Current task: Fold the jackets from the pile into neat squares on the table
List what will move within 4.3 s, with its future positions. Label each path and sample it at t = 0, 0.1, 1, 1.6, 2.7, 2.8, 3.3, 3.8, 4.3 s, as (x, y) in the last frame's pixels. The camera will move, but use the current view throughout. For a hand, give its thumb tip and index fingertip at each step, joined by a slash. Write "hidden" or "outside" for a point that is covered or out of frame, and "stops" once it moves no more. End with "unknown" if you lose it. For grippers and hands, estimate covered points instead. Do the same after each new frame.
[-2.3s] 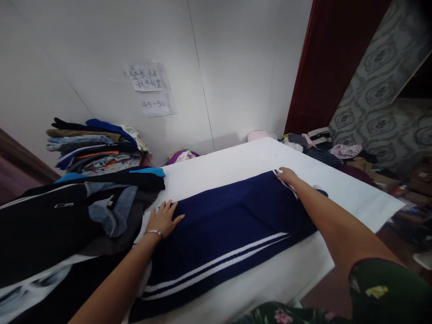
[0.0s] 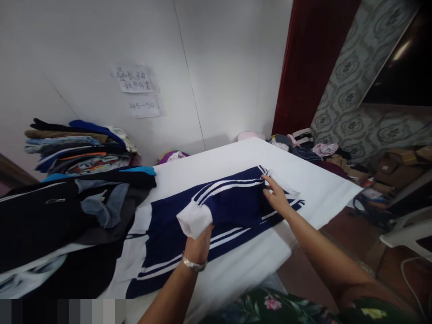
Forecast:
navy jacket with white stripes: (223, 216) (222, 215) (220, 217) (223, 212) (224, 213) (224, 213) (226, 214) stops
right hand: (264, 190)/(261, 175) (262, 187)/(260, 172) (246, 181)/(242, 176) (253, 191)/(245, 184) (237, 205)/(228, 196) (234, 210)/(226, 198) (228, 212)/(222, 194) (280, 167)/(274, 166) (307, 166)/(301, 160)

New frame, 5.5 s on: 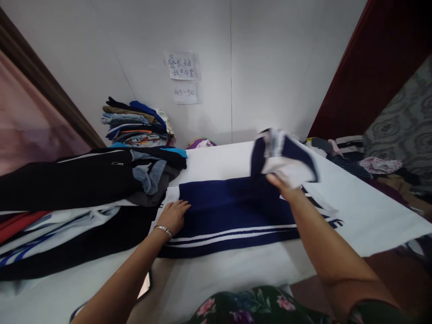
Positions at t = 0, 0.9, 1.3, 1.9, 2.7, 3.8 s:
navy jacket with white stripes: (240, 212) (237, 213) (236, 213) (236, 212) (246, 210) (271, 206)
left hand: (181, 215)/(191, 206) (194, 196)/(189, 191) (183, 197)/(184, 194) (196, 197)/(196, 191) (198, 198)/(198, 192) (230, 242)/(230, 220)

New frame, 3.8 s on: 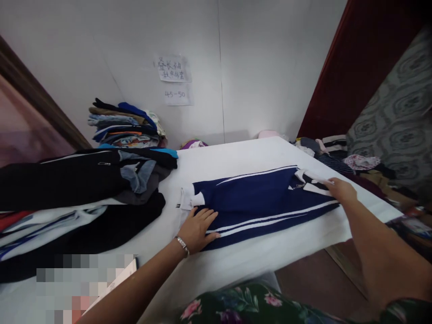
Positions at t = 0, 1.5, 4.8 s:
navy jacket with white stripes: (257, 200) (256, 205) (230, 207)
left hand: (218, 235)/(219, 215) (199, 189)/(203, 191) (181, 200)/(171, 187)

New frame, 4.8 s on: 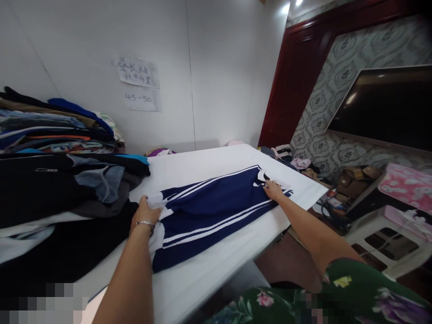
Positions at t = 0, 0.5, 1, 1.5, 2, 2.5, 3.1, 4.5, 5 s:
navy jacket with white stripes: (216, 207) (213, 207) (214, 206) (217, 206) (228, 205) (229, 203) (231, 203) (236, 200) (234, 200)
left hand: (162, 208)/(147, 196) (162, 207)/(146, 196) (163, 207)/(146, 196) (162, 207)/(146, 196) (179, 205)/(172, 195) (170, 219)/(181, 212) (194, 248)/(191, 235) (174, 254)/(183, 240) (175, 201)/(172, 202)
right hand: (264, 185)/(263, 182) (265, 193)/(264, 189) (280, 192)/(282, 186) (267, 197)/(266, 190) (226, 217)/(219, 204) (230, 211)/(221, 209) (248, 213)/(240, 211) (217, 215)/(210, 204) (211, 221)/(205, 208)

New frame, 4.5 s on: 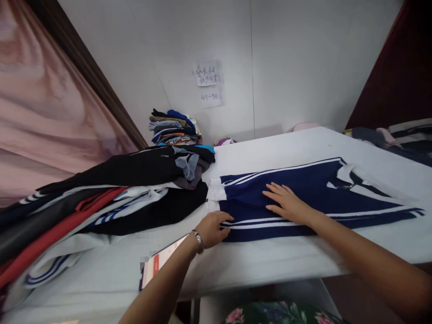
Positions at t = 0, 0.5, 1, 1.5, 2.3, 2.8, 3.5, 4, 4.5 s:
navy jacket with white stripes: (294, 198) (292, 197) (291, 199) (291, 199) (288, 199) (282, 198) (276, 203) stops
left hand: (226, 229)/(234, 221) (231, 185)/(229, 185) (224, 182)/(221, 186) (225, 179)/(219, 177) (223, 182)/(221, 176) (246, 190)/(242, 182) stops

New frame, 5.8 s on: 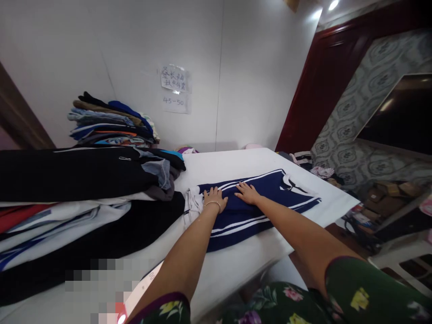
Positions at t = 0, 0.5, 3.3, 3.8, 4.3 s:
navy jacket with white stripes: (250, 205) (258, 201) (239, 208) (243, 204) (239, 207)
left hand: (227, 196)/(222, 190) (228, 197)/(221, 191) (186, 201)/(171, 186) (205, 201)/(196, 186) (209, 207)/(198, 199)
right hand: (234, 194)/(235, 186) (246, 190)/(245, 182) (283, 193)/(285, 187) (279, 188)/(277, 179) (256, 200)/(250, 192)

